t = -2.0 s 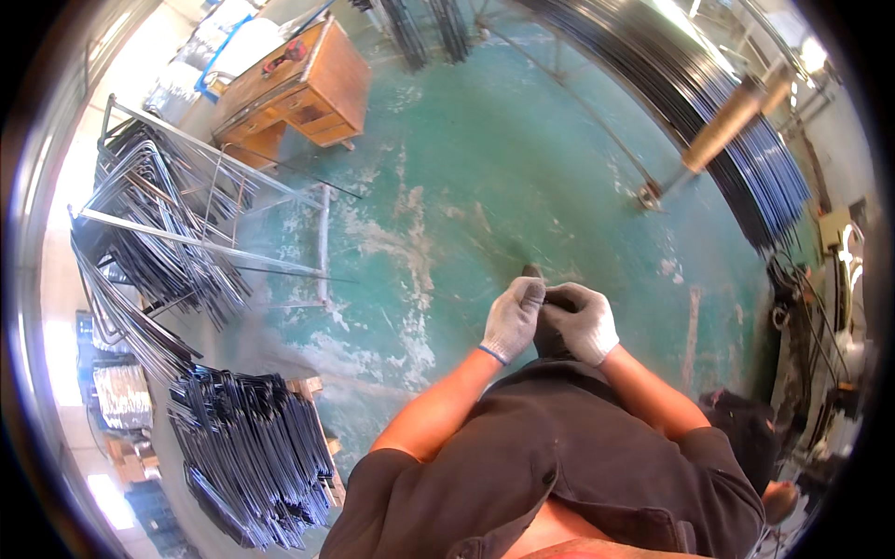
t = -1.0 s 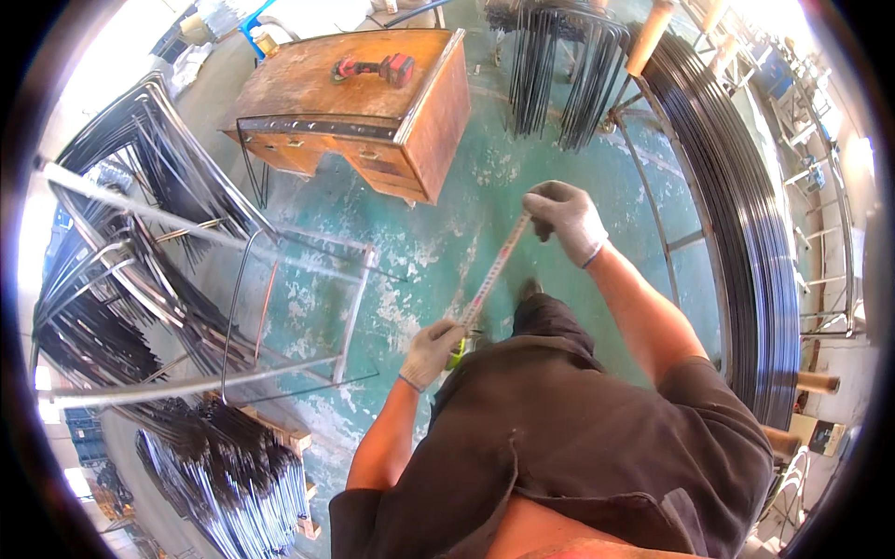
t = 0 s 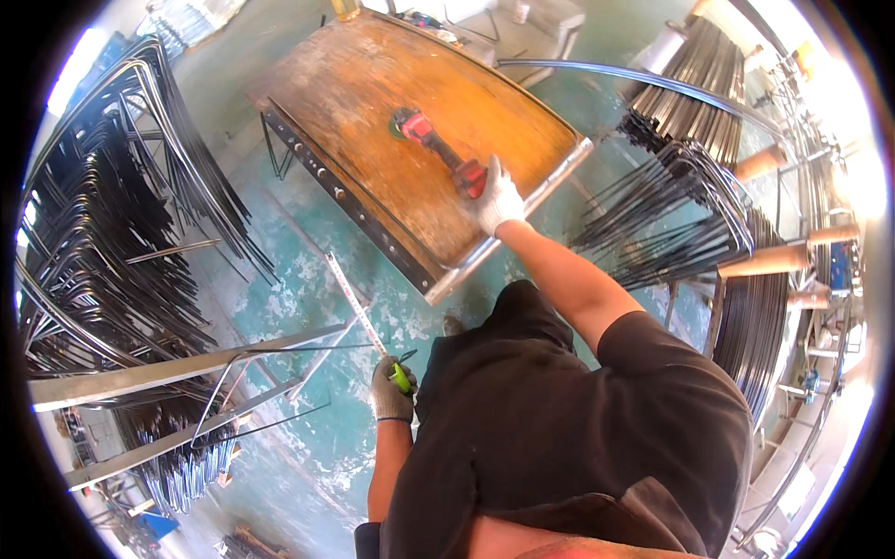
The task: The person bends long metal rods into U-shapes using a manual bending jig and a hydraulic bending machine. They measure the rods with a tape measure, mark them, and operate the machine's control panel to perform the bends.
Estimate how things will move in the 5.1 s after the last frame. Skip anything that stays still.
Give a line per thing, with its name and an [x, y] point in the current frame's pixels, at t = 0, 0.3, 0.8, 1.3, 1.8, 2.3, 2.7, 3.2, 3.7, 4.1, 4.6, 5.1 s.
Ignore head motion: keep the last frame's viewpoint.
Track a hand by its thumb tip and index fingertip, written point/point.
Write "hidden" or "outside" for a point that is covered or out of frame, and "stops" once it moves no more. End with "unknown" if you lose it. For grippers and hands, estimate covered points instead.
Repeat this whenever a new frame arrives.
green tape measure: [400, 377] [397, 369] [458, 367] [453, 365] [454, 364] [449, 369] [457, 376] [444, 363] [447, 371] [449, 367] [453, 373] [450, 376]
red and black cordless angle grinder: [441, 150] [398, 106] [386, 94] stops
U-shaped dark metal rod: [522, 208] [522, 208] [520, 212] [509, 214] [502, 217] [503, 214] [502, 217] [508, 214] [505, 216] [506, 214] [515, 200] [507, 212]
left hand: [386, 360]/[395, 361] [378, 355]/[386, 352] [433, 361]/[442, 356] [430, 355]/[440, 352] [429, 355]/[440, 352] [423, 362]/[434, 356] [432, 369]/[442, 364] [421, 357]/[431, 352] [422, 364]/[433, 361] [426, 359]/[435, 356] [428, 366]/[439, 362] [427, 369]/[437, 365]
right hand: [467, 197]/[497, 158] [421, 146]/[439, 122] [513, 232]/[508, 229] [503, 225]/[497, 226] [489, 233]/[489, 235] [457, 267]/[455, 268] [454, 266]/[455, 266] [458, 267]/[457, 268] [450, 275]/[449, 273] [438, 277]/[443, 273] [453, 263]/[455, 258] [445, 281]/[448, 275]

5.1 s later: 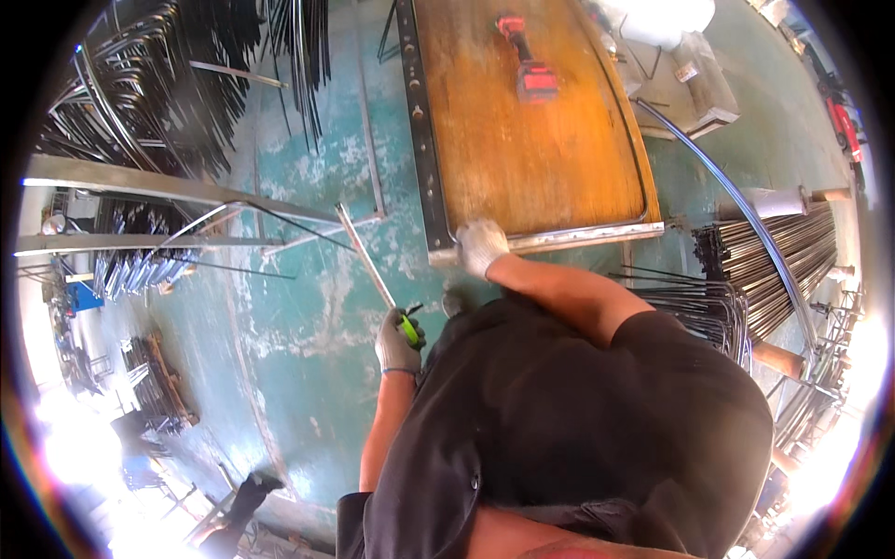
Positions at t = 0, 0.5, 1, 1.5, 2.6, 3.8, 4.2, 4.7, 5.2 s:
green tape measure: [408, 330] [403, 332] [406, 331] [413, 303] [408, 317] [412, 330] [404, 336] [432, 324] [458, 301]
U-shaped dark metal rod: [554, 231] [556, 227] [567, 214] [710, 206] [538, 226] [550, 235] [549, 233] [544, 233] [538, 242]
left hand: [393, 311]/[404, 313] [387, 313]/[397, 315] [388, 312]/[399, 315] [400, 281]/[410, 286] [395, 296]/[403, 300] [397, 313]/[407, 315] [388, 316]/[397, 319] [430, 299]/[433, 306] [472, 279]/[467, 286]
right hand: [460, 247]/[466, 244] [456, 237]/[459, 235] [446, 204]/[461, 213] [849, 155]/[823, 132] [655, 194]/[641, 192] [475, 246]/[478, 246] [473, 244]/[476, 242] [556, 203]/[554, 191] [635, 202]/[642, 195]

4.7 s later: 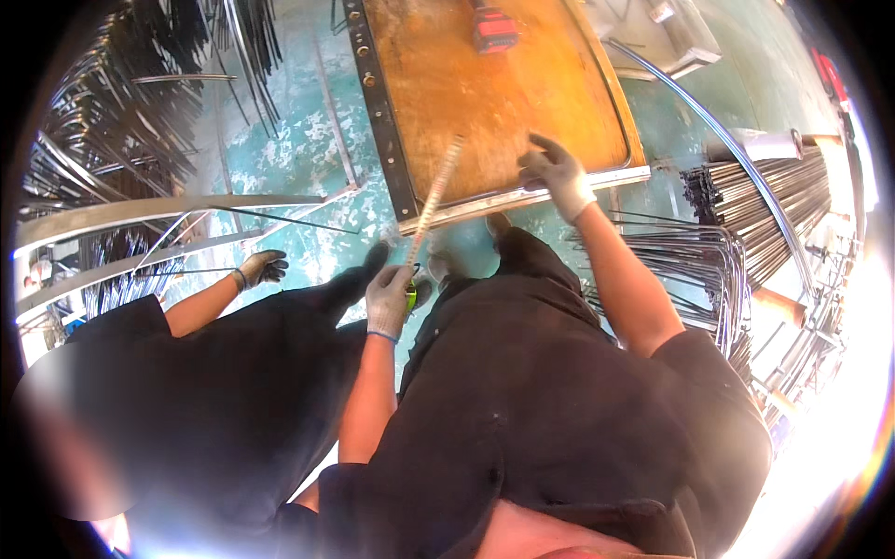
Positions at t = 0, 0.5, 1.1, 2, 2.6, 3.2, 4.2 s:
green tape measure: [413, 293] [435, 268] [431, 257] [382, 212] [383, 221] [370, 221] [379, 222]
left hand: [407, 269]/[411, 274] [447, 244]/[443, 251] [447, 235]/[442, 239] [389, 206]/[384, 214] [394, 204]/[387, 211] [388, 207]/[375, 216] [391, 207]/[374, 214]
right hand: [530, 155]/[528, 143] [618, 148]/[625, 141] [616, 157]/[619, 148] [636, 150]/[636, 146] [627, 150]/[631, 148] [632, 153]/[637, 149] [639, 152]/[644, 150]

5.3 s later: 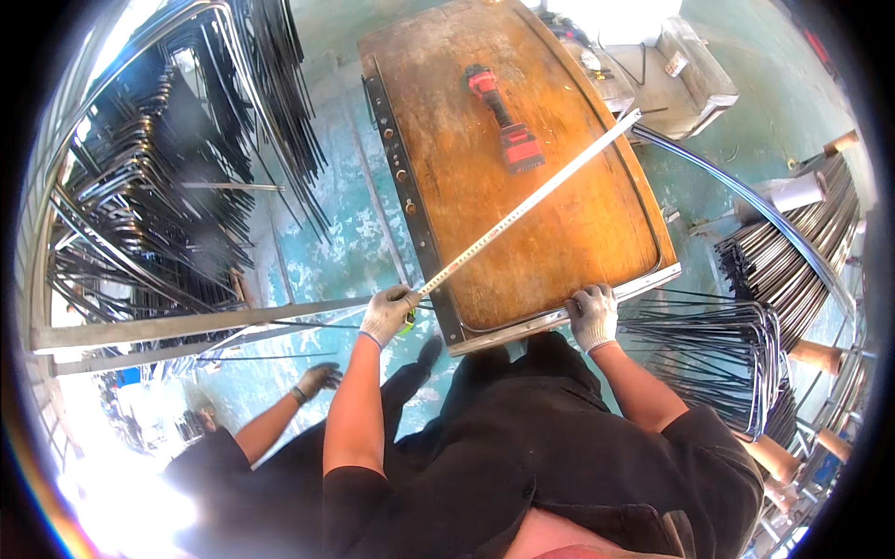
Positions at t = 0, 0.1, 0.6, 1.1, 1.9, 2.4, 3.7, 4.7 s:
green tape measure: [407, 316] [401, 310] [383, 236] [346, 126] [347, 91] [352, 91] stops
left hand: [416, 296]/[415, 302] [411, 286]/[411, 295] [390, 210]/[392, 221] [353, 101]/[353, 110] [359, 73]/[355, 82] [364, 74]/[358, 82] stops
right hand: [570, 304]/[577, 302] [569, 305]/[575, 304] [576, 307]/[601, 310] [572, 313]/[582, 325] [584, 341]/[588, 345] [587, 350]/[595, 354] [598, 356]/[602, 358] [584, 352]/[586, 355]

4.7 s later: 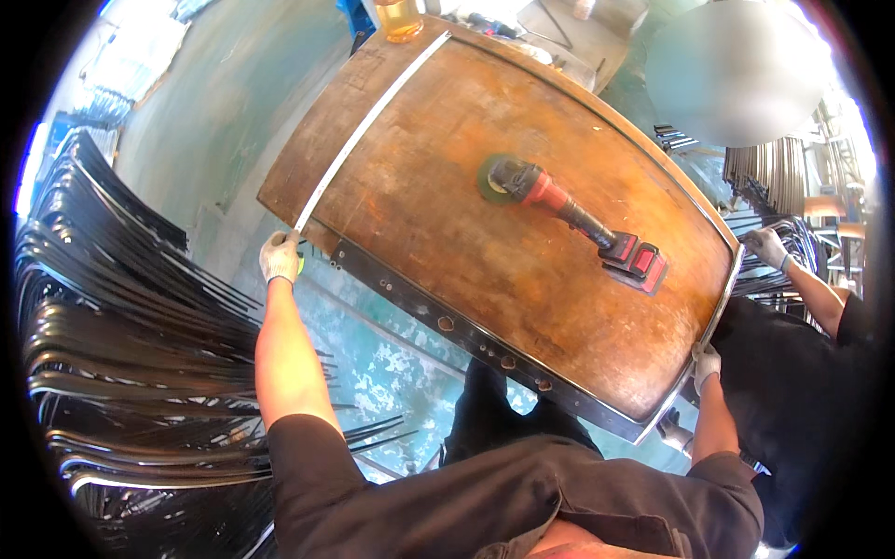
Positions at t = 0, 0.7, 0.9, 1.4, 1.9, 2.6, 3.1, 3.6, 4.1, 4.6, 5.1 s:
green tape measure: [296, 260] [286, 257] [284, 256] [276, 255] [400, 242] [622, 398] [608, 331] [630, 395] stops
left hand: [292, 231]/[293, 244] [269, 230]/[263, 233] [273, 230]/[264, 232] [271, 217]/[273, 225] [381, 195]/[384, 201] [601, 350]/[599, 353] [589, 312]/[582, 316] [611, 401]/[599, 395] [616, 423]/[602, 421] [629, 458]/[623, 456] [625, 486]/[622, 482]
right hand: [694, 340]/[692, 338] [683, 334]/[688, 331] [682, 334]/[685, 330] [686, 335]/[690, 335] [681, 329]/[684, 329] [671, 328]/[673, 327] [675, 333]/[679, 330] [673, 354]/[673, 346] [667, 343]/[664, 339] [667, 327]/[668, 317] [613, 357]/[609, 349]

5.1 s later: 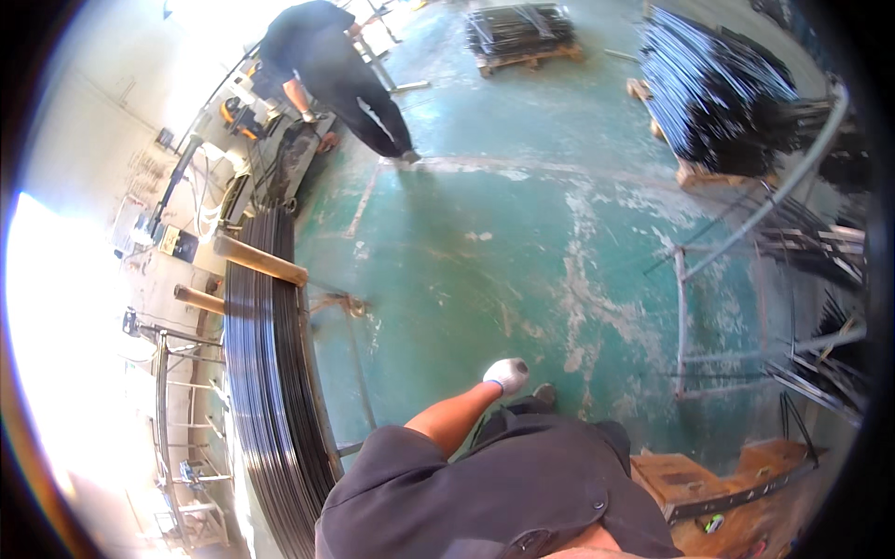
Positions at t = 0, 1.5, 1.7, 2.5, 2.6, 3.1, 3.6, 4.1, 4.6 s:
left hand: [528, 371]/[525, 368] [370, 249]/[373, 255] [365, 247]/[369, 257] [294, 198]/[297, 203] [292, 202]/[295, 206] [290, 192]/[292, 197] stops
right hand: [651, 500]/[653, 501] [313, 27]/[307, 20] [291, 30]/[282, 27] [265, 52]/[258, 51] [260, 64]/[253, 62] [338, 143]/[344, 145] [375, 151]/[378, 151] [370, 155]/[372, 157] [370, 161]/[375, 165]

